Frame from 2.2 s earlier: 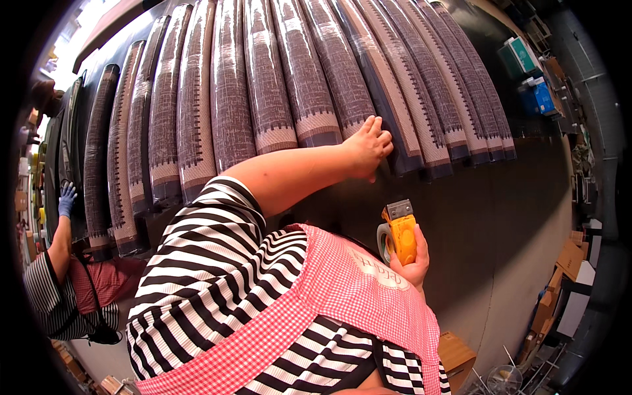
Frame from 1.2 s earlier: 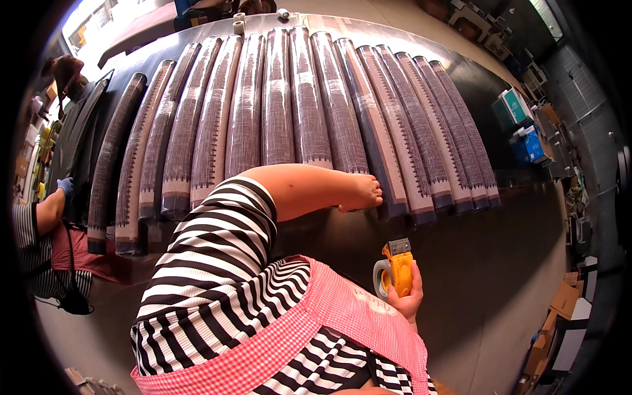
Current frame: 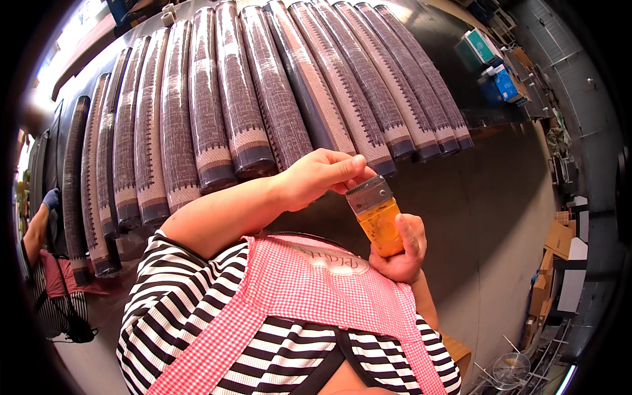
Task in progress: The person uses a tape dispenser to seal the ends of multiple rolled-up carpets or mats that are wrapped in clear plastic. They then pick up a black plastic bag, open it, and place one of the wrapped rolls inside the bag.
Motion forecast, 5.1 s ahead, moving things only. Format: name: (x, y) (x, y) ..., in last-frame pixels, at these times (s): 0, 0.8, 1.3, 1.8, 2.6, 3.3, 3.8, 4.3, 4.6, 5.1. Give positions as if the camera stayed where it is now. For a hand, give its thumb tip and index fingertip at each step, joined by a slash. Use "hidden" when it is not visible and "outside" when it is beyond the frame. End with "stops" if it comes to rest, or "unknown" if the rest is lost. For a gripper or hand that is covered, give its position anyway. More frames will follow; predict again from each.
yellow tape dispenser: (377, 217) (296, 130) (297, 144) (301, 143) (303, 141) (349, 226) (347, 250) (344, 235) (362, 258) (379, 239)
plastic-wrapped rolled mat: (275, 89) (275, 89) (275, 89) (275, 89) (279, 103) (279, 115) (276, 112) (279, 104) (273, 96) (272, 97)
left hand: (358, 158)/(370, 180) (264, 52)/(265, 55) (268, 41)/(265, 36) (266, 37)/(261, 25) (295, 85)/(294, 66) (300, 110)/(303, 81) (295, 107)/(301, 80) (321, 209)/(332, 194) (319, 210)/(332, 195) (336, 195)/(355, 177)
right hand: (374, 244)/(399, 214) (295, 163)/(311, 114) (292, 165)/(313, 130) (296, 162)/(318, 130) (300, 160)/(320, 129) (350, 259)/(362, 212) (350, 279)/(360, 241) (337, 227)/(339, 214) (356, 250)/(358, 237) (391, 241)/(392, 221)

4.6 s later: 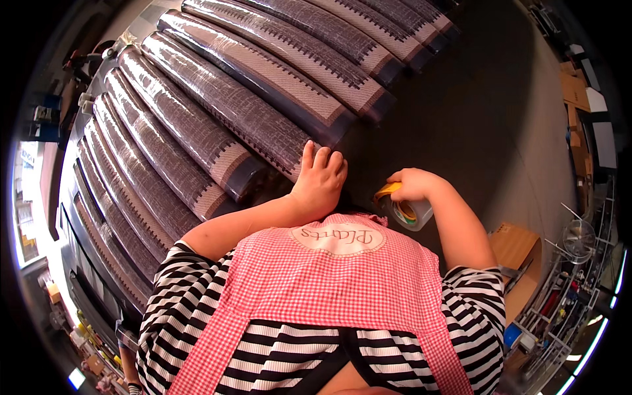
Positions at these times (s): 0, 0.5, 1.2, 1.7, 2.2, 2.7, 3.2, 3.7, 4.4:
yellow tape dispenser: (405, 203) (412, 175) (406, 175) (402, 176) (401, 174) (409, 173) (418, 172) (424, 175) (442, 168)
plastic-wrapped rolled mat: (291, 54) (291, 54) (291, 54) (291, 54) (291, 54) (291, 54) (306, 50) (309, 38) (329, 31)
left hand: (337, 183)/(342, 160) (346, 159)/(356, 131) (340, 159)/(341, 133) (323, 137)/(343, 119) (337, 143)/(347, 122) (298, 130)/(303, 104) (359, 112)/(385, 95) (370, 122)/(385, 108) (368, 144)/(380, 114)
right hand: (395, 199)/(391, 182) (426, 172)/(416, 149) (415, 172)/(411, 153) (410, 174)/(407, 156) (409, 172)/(408, 155) (417, 172)/(418, 152) (426, 175)/(428, 152) (431, 179)/(434, 158) (448, 177)/(455, 153)

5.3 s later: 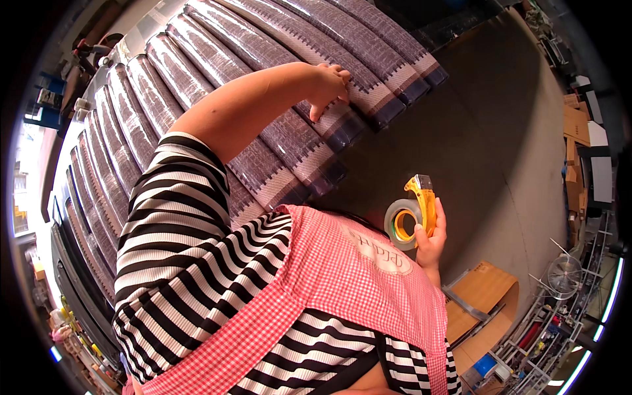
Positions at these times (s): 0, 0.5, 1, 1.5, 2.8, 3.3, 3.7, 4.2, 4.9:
yellow tape dispenser: (412, 212) (411, 184) (401, 172) (384, 181) (398, 175) (419, 187) (425, 179) (422, 174) (423, 167)
plastic-wrapped rolled mat: (275, 57) (255, 55) (272, 60) (272, 60) (285, 66) (282, 66) (272, 64) stops
plastic-wrapped rolled mat: (318, 49) (318, 49) (318, 49) (318, 49) (318, 49) (318, 49) (306, 48) stops
left hand: (308, 118)/(343, 102) (344, 122)/(355, 110) (377, 143)/(381, 141) (361, 142)/(363, 144) (354, 135)/(353, 105) (351, 146)/(355, 106) (364, 123)/(376, 104) (353, 138)/(380, 108) (362, 139)/(369, 116)
right hand: (418, 227)/(434, 199) (420, 203)/(431, 164) (409, 199)/(414, 164) (386, 210)/(397, 173) (384, 166)/(386, 156) (421, 187)/(421, 166) (429, 180)/(431, 159) (426, 177)/(427, 156) (426, 171)/(429, 150)

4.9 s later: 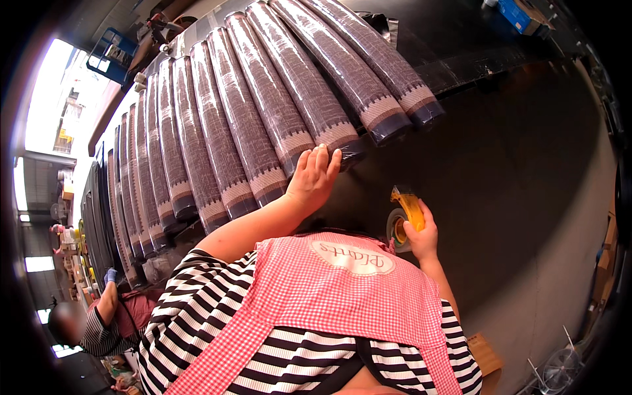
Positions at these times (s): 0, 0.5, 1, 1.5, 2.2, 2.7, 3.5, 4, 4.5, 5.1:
yellow tape dispenser: (406, 217) (416, 214) (423, 211) (403, 217) (377, 229) (375, 220) (370, 198) (411, 251) (428, 245) (429, 241)
plastic-wrapped rolled mat: (338, 64) (338, 64) (338, 64) (338, 64) (338, 64) (338, 64) (338, 64) (338, 64) (338, 64) (332, 46)
left hand: (330, 172)/(338, 150) (345, 160)/(358, 146) (365, 181)/(382, 163) (378, 178)/(384, 178) (311, 91)/(307, 93) (317, 86)/(311, 73) (361, 176)/(375, 139) (365, 171)/(374, 145) (370, 160)/(375, 138) (383, 111)/(402, 100)
right hand: (407, 222)/(420, 200) (418, 221)/(430, 197) (423, 236)/(444, 199) (404, 245)/(419, 216) (373, 257)/(384, 222) (372, 247)/(384, 211) (369, 217)/(383, 189) (409, 253)/(423, 232) (427, 251)/(443, 231) (429, 252)/(445, 231)

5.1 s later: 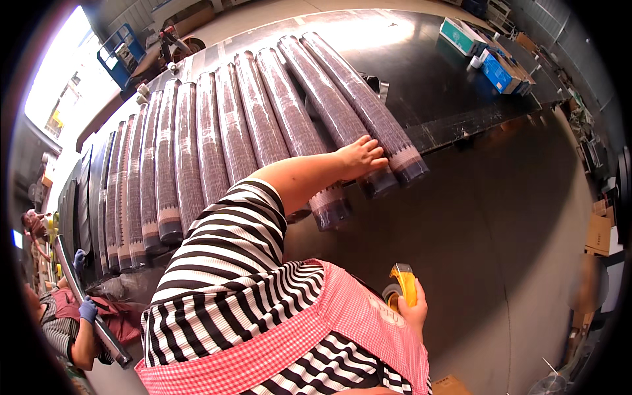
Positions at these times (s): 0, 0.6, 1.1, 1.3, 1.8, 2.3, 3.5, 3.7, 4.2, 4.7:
yellow tape dispenser: (401, 288) (412, 278) (411, 255) (409, 250) (389, 245) (398, 258) (408, 268) (420, 273) (439, 272) (437, 258)
plastic-wrapped rolled mat: (331, 104) (322, 107) (334, 126) (334, 126) (334, 126) (334, 126) (335, 125) (334, 122) (326, 117) (326, 117)
plastic-wrapped rolled mat: (363, 99) (363, 99) (363, 99) (363, 99) (363, 99) (363, 99) (363, 99) (363, 99) (386, 104) (369, 97)
left hand: (368, 169)/(385, 161) (343, 190)/(381, 176) (388, 192)/(392, 215) (395, 203)/(403, 219) (370, 190)/(369, 193) (355, 145)/(350, 137) (374, 209)/(383, 189) (373, 207)/(384, 184) (382, 160)/(410, 150) (388, 159)/(404, 149)
right hand: (401, 297)/(416, 279) (413, 291)/(432, 272) (404, 282)/(429, 252) (407, 278)/(425, 247) (384, 275)/(403, 243) (393, 282)/(409, 251) (410, 265)/(414, 252) (422, 272)/(427, 258) (441, 275)/(450, 258) (439, 265)/(448, 249)

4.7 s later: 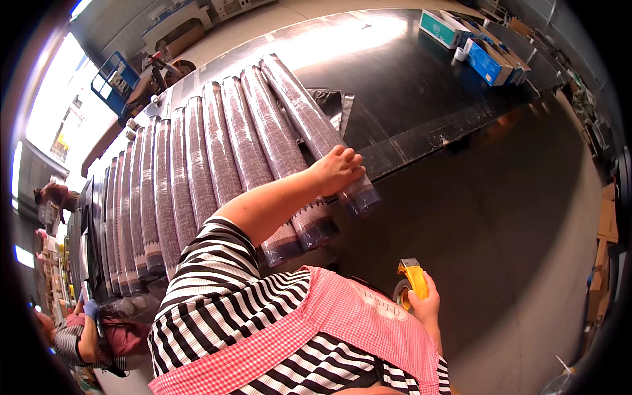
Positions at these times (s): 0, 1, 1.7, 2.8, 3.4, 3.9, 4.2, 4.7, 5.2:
yellow tape dispenser: (411, 283) (405, 247) (370, 271) (378, 271) (376, 267) (371, 255) (380, 272) (408, 300) (409, 298)
plastic-wrapped rolled mat: (311, 123) (296, 144) (296, 144) (296, 144) (318, 153) (338, 164) (334, 157) (313, 148) (311, 139)
left hand: (346, 184)/(362, 171) (369, 179)/(383, 202) (356, 235)/(358, 235) (330, 141)/(327, 118) (355, 223)/(367, 195) (354, 219)/(366, 191) (359, 215)/(368, 200) (372, 211)/(374, 200) (356, 172)/(352, 148)
right hand: (411, 292)/(424, 273) (402, 278)/(422, 246) (370, 298)/(380, 271) (376, 297)/(388, 266) (376, 293)/(386, 263) (365, 275)/(377, 246) (377, 250)/(381, 244) (410, 297)/(421, 283) (411, 301)/(423, 285)

